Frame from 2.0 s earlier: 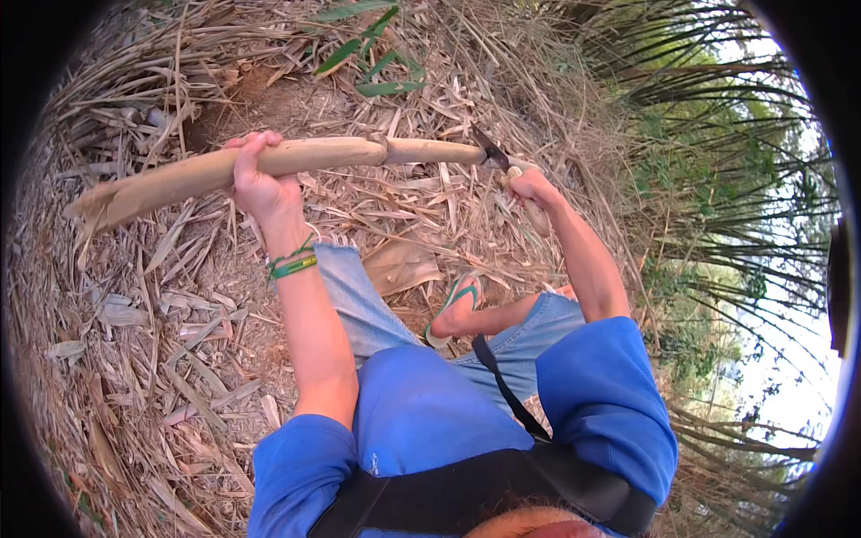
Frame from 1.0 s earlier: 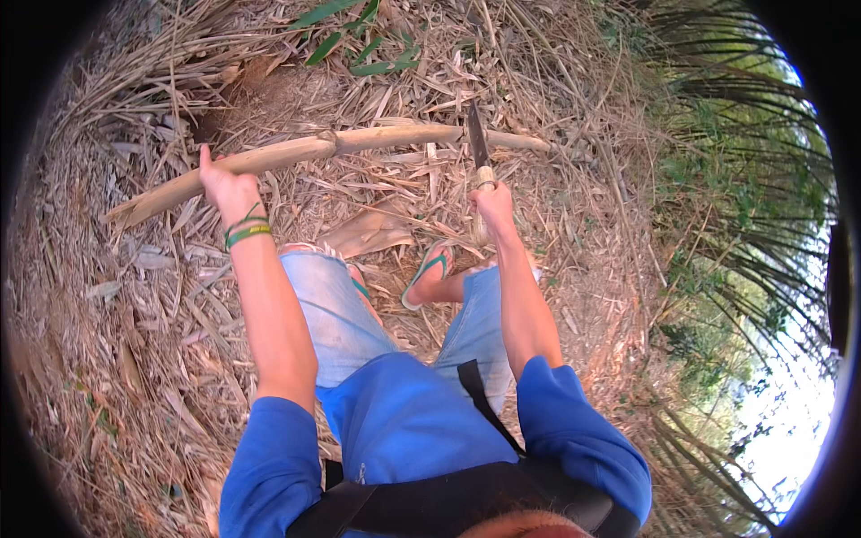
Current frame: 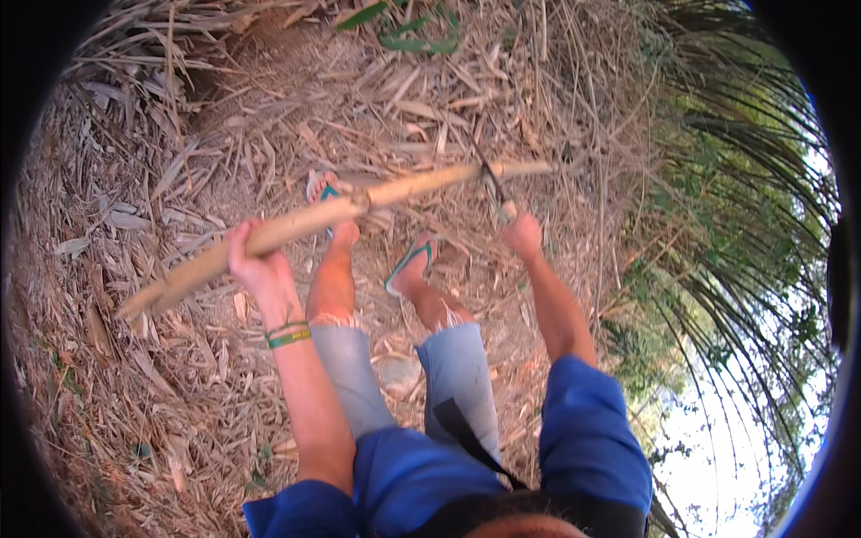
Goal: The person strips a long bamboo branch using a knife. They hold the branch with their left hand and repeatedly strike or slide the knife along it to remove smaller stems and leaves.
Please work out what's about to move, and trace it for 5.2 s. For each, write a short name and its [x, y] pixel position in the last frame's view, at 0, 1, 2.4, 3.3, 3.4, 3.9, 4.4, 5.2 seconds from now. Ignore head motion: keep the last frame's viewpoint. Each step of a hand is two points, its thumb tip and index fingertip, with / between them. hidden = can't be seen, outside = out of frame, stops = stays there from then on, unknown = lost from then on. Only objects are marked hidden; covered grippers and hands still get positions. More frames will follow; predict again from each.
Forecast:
thick bamboo pole: [320, 215] [340, 247] [349, 252] [354, 261] [359, 261] [340, 258] [342, 262] [349, 241]
large knife with wooden handle: [502, 198] [531, 173] [523, 213] [514, 207] [520, 186] [542, 102] [516, 230] [510, 217]
left hand: [243, 224]/[234, 231] [253, 260]/[241, 264] [268, 266]/[256, 271] [272, 289]/[260, 295] [274, 280]/[263, 286] [274, 270]/[262, 274] [269, 282]/[256, 286] [257, 255]/[254, 255]
right hand: [508, 226]/[518, 223] [530, 204]/[536, 199] [522, 243]/[531, 241] [510, 231]/[520, 228] [526, 210]/[530, 207] [558, 141]/[562, 137] [521, 258]/[532, 255] [507, 247]/[511, 248]

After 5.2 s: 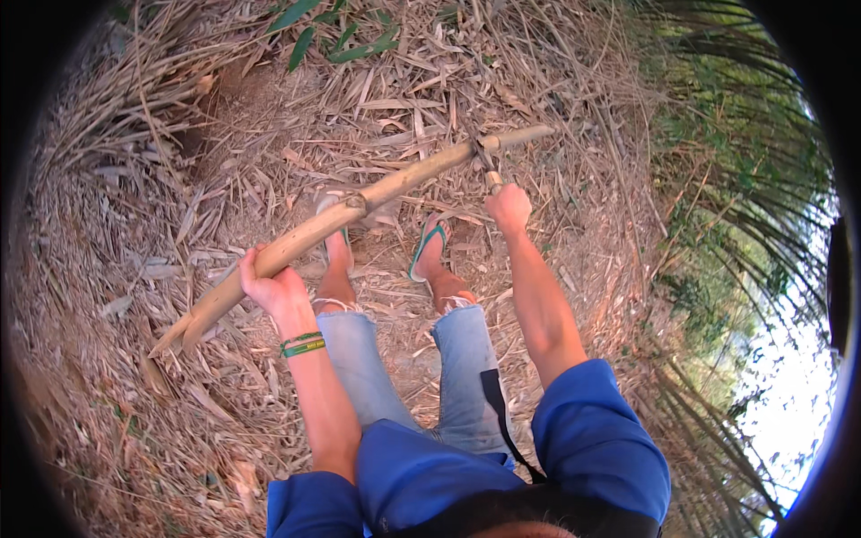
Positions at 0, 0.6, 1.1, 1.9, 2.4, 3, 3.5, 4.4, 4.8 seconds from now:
thick bamboo pole: [324, 223] [308, 204] [360, 118] [555, 53] [468, 99] [490, 55] [374, 78] [318, 157] [300, 110]
large knife with wooden handle: [490, 169] [488, 182] [594, 178] [681, 356] [506, 145] [517, 162] [477, 168] [496, 191] [503, 172]
left hand: [248, 251]/[248, 253] [230, 233]/[231, 231] [219, 185]/[210, 140] unknown
right hand: [496, 199]/[502, 199] [482, 200]/[489, 197] [551, 171]/[558, 168] [684, 347]/[688, 339] [481, 153]/[480, 157] [516, 172]/[524, 178] [465, 178]/[469, 177] [470, 194]/[474, 196] [476, 177]/[481, 177]

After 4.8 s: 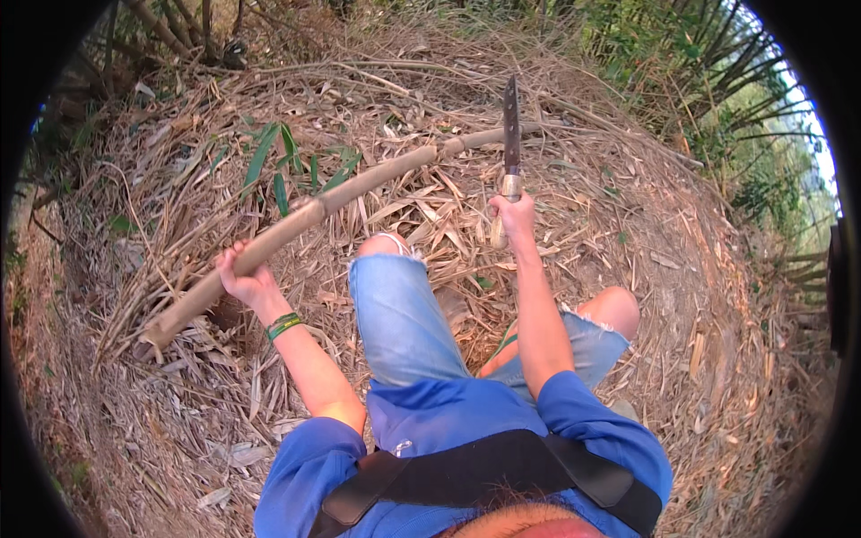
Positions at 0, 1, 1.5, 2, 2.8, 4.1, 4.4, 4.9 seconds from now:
thick bamboo pole: [292, 225] [483, 35] [498, 35] [459, 36] [457, 74] hidden [406, 58] [277, 105]
large knife with wooden handle: [511, 175] [533, 219] [487, 219] [514, 163] [262, 205] [472, 165] [434, 172] [457, 159]
left hand: [229, 259]/[227, 265] outside outside outside outside outside outside [210, 96]/[204, 106]
right hand: [494, 199]/[499, 196] [516, 239]/[520, 236] [495, 243]/[500, 232] [509, 190]/[517, 183] [368, 215]/[366, 208] [490, 180]/[473, 175] [453, 191]/[455, 183] [482, 178]/[482, 170]

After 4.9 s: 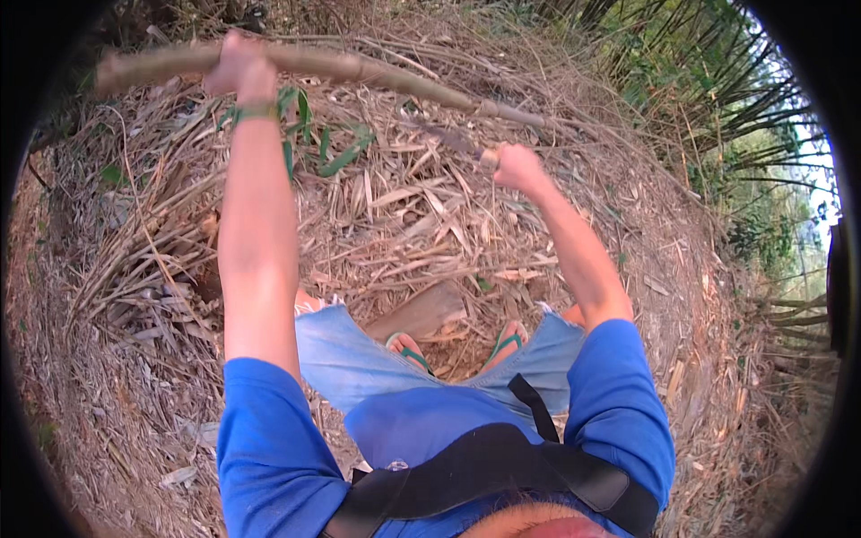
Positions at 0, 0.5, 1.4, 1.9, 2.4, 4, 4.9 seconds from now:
thick bamboo pole: [309, 62] [314, 88] [299, 125] [304, 140] [272, 155] [50, 355] [92, 279]
large knife with wooden handle: [482, 155] [493, 234] [515, 26] [464, 128] [495, 241] [463, 262] [468, 272]
left hand: [238, 38]/[229, 49] [232, 90]/[227, 78] [217, 124]/[221, 130] [227, 139]/[229, 145] [241, 126]/[238, 134] unknown
right hand: [504, 178]/[505, 170] [475, 256]/[477, 258] [475, 42]/[487, 50] [455, 155]/[459, 156] [483, 247]/[483, 250] [454, 283]/[456, 285] [464, 293]/[463, 296]

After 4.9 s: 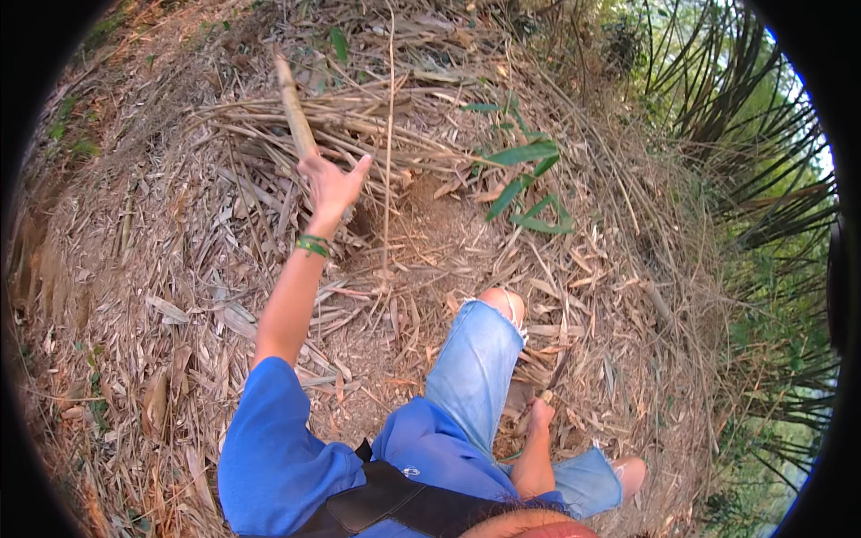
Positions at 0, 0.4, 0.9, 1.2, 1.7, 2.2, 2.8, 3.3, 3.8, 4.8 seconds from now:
thick bamboo pole: [296, 118] [337, 90] hidden hidden hidden hidden hidden hidden hidden hidden
large knife with wooden handle: [549, 390] [552, 388] [559, 382] [607, 380] [630, 437] [675, 504] [660, 482] outside outside outside
thin pale twig: [390, 128] [405, 77] [696, 151] [710, 86] hidden hidden hidden hidden hidden hidden
left hand: [365, 159]/[312, 152] [420, 161]/[426, 163] [645, 249]/[646, 240] [685, 133]/[683, 131] [699, 71]/[690, 67] [608, 258]/[617, 238] [611, 392]/[614, 384] [543, 432]/[508, 434] [691, 499]/[682, 498] outside
right hand: [534, 401]/[531, 403] [534, 397]/[534, 398] [551, 383]/[550, 384] [586, 389]/[586, 391] [607, 436]/[603, 438] [658, 500]/[657, 499] [658, 475]/[650, 479] outside outside outside

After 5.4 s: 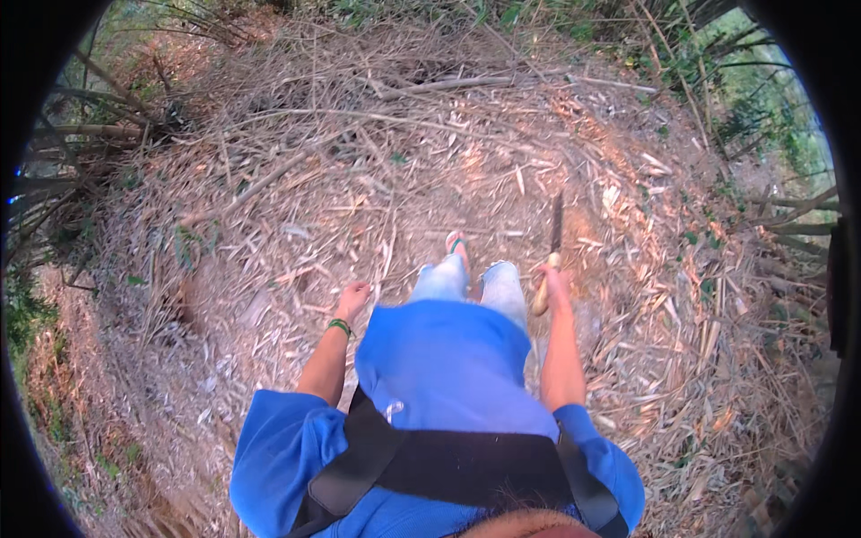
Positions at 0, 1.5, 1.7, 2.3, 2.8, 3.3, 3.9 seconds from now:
large knife with wooden handle: [554, 253] [594, 219] [583, 217] [583, 210] [602, 196] [523, 163] [425, 249]
long thin bamboo branch: [383, 118] [383, 118] [383, 118] [480, 123] [405, 186] [426, 293] [451, 278]
left hand: [375, 286]/[374, 287] [521, 166]/[519, 175] [519, 156]/[513, 172] [502, 140]/[512, 143] [451, 222]/[460, 233] [528, 408]/[534, 416] [553, 368]/[549, 383]
right hand: [543, 263]/[543, 266] [584, 220]/[582, 224] [576, 219]/[574, 223] [577, 213]/[575, 216] [596, 203]/[597, 207] [533, 181]/[534, 178] [438, 269]/[437, 266]

